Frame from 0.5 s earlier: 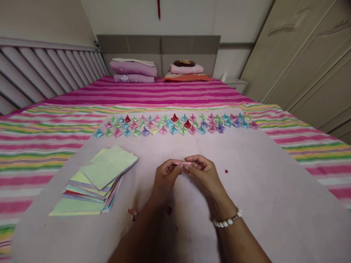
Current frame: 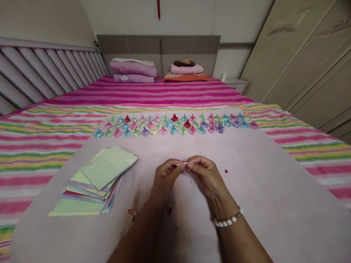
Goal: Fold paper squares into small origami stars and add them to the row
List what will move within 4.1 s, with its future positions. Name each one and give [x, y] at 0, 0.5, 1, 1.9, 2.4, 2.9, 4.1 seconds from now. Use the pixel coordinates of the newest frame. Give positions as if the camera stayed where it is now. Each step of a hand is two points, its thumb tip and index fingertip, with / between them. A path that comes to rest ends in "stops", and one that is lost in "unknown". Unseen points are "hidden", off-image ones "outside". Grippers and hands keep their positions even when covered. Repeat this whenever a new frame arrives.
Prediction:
pink origami star: [184, 164] [183, 166] [185, 168] [188, 167] [183, 168] stops
left hand: [186, 165]/[186, 165] [186, 165]/[183, 169] [182, 163]/[183, 170] [186, 169]/[189, 167] [180, 166]/[183, 166] [179, 167]/[181, 170] [177, 169]/[182, 170]
right hand: [188, 165]/[190, 162] [185, 165]/[188, 166] [186, 162]/[190, 167] [189, 160]/[191, 165] [186, 163]/[186, 162] [184, 167]/[184, 168] [187, 164]/[185, 165]

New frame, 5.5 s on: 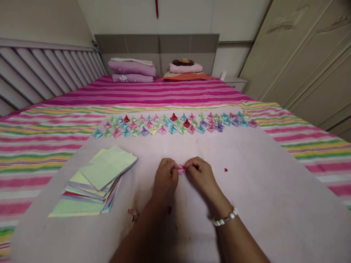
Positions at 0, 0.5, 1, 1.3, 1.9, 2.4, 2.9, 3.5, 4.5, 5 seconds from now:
pink origami star: [181, 169] [180, 168] [182, 167] [181, 166] [201, 144] [231, 127] [232, 126] [222, 127] [232, 126] [229, 128]
left hand: [172, 170]/[179, 170] [173, 169]/[178, 168] [179, 167]/[181, 168] [177, 163]/[178, 161] [182, 170]/[180, 162] stops
right hand: [191, 167]/[185, 170] [190, 167]/[185, 168] [189, 168]/[183, 169] [189, 168]/[183, 168] [207, 150]/[203, 150] [235, 126]/[234, 126] [234, 127]/[233, 126] [224, 128]/[219, 130] [233, 126]/[233, 125] [234, 128]/[229, 130]

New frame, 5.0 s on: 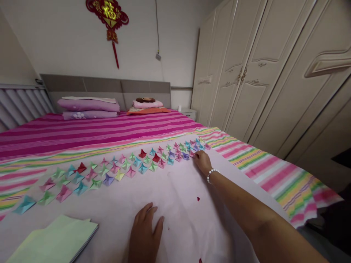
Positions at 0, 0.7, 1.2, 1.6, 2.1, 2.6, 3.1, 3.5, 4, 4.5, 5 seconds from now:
stack of colored paper squares: [58, 251] [58, 251] [58, 251] [58, 251] [58, 251] outside outside outside outside outside outside
light green paper square: [56, 242] [56, 242] [56, 242] [56, 242] [56, 242] [60, 250] [64, 244] [59, 249] [49, 257] outside outside
left hand: [158, 216]/[156, 208] [158, 217]/[158, 207] [159, 218]/[159, 209] [143, 244]/[146, 230] outside [44, 259]/[23, 251] outside/[12, 257] outside outside outside outside
right hand: [197, 155]/[194, 157] [178, 206]/[173, 189] [178, 228]/[172, 209] [179, 227]/[174, 209] [180, 227]/[174, 209] [180, 228]/[174, 209] [134, 235]/[130, 244] [65, 252]/[76, 238] [53, 259]/[62, 250] outside outside/[20, 256]

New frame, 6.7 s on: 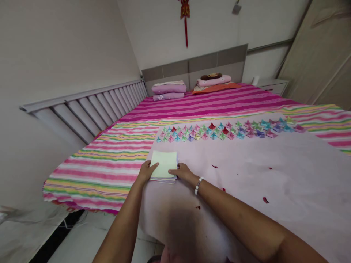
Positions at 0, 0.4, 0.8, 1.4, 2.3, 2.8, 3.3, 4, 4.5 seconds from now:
light green paper square: [164, 164] [166, 164] [164, 164] [164, 163] [163, 163] [164, 162] [163, 163] [163, 159] [168, 151]
left hand: [160, 162]/[156, 164] [167, 174]/[163, 161] [169, 176]/[164, 164] [168, 176]/[164, 165] [167, 175]/[164, 165] [168, 175]/[164, 165] [168, 175]/[164, 164] [160, 169]/[161, 163] [163, 151]/[166, 152]
right hand: [165, 171]/[169, 168] [179, 169]/[178, 167] [175, 173]/[174, 172] [175, 172]/[172, 171] [172, 171]/[171, 169] [170, 172]/[171, 171] [171, 173]/[173, 172] [172, 174]/[176, 174] [185, 164]/[187, 166]

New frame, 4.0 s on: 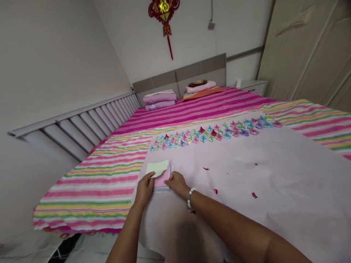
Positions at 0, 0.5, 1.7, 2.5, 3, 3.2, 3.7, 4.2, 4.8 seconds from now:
light green paper square: [157, 168] [159, 160] [224, 148] [219, 147] [212, 149] [212, 148] [216, 145] [224, 149] [227, 152]
left hand: [154, 178]/[155, 172] [154, 161]/[158, 160] [218, 150]/[215, 149] [221, 150]/[220, 151] [216, 150]/[214, 152] [217, 149]/[218, 153] [220, 150]/[220, 152] [221, 152]/[214, 153] [222, 154]/[219, 148]
right hand: [166, 182]/[170, 181] [177, 170]/[179, 172] [232, 145]/[232, 148] [229, 147]/[229, 148] [225, 156]/[220, 148] [223, 155]/[222, 153] [224, 153]/[226, 151] [225, 151]/[225, 154] [227, 150]/[224, 149]

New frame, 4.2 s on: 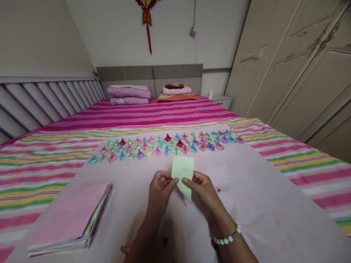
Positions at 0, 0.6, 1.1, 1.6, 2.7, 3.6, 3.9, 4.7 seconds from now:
light green paper square: [183, 174] [186, 179] [187, 183] [185, 189] [191, 189] [180, 176] [177, 171] [183, 185]
left hand: [179, 178]/[171, 178] [180, 180]/[178, 170] [181, 179]/[180, 183] [182, 181]/[182, 182] [185, 183]/[180, 192] [172, 174]/[172, 184] [170, 174]/[170, 183] [179, 176]/[183, 186]
right hand: [183, 179]/[184, 180] [185, 178]/[184, 173] [182, 187]/[185, 165] [180, 190]/[182, 188] [189, 175]/[192, 179] [183, 180]/[186, 183] [181, 182]/[185, 189] [190, 175]/[188, 185]

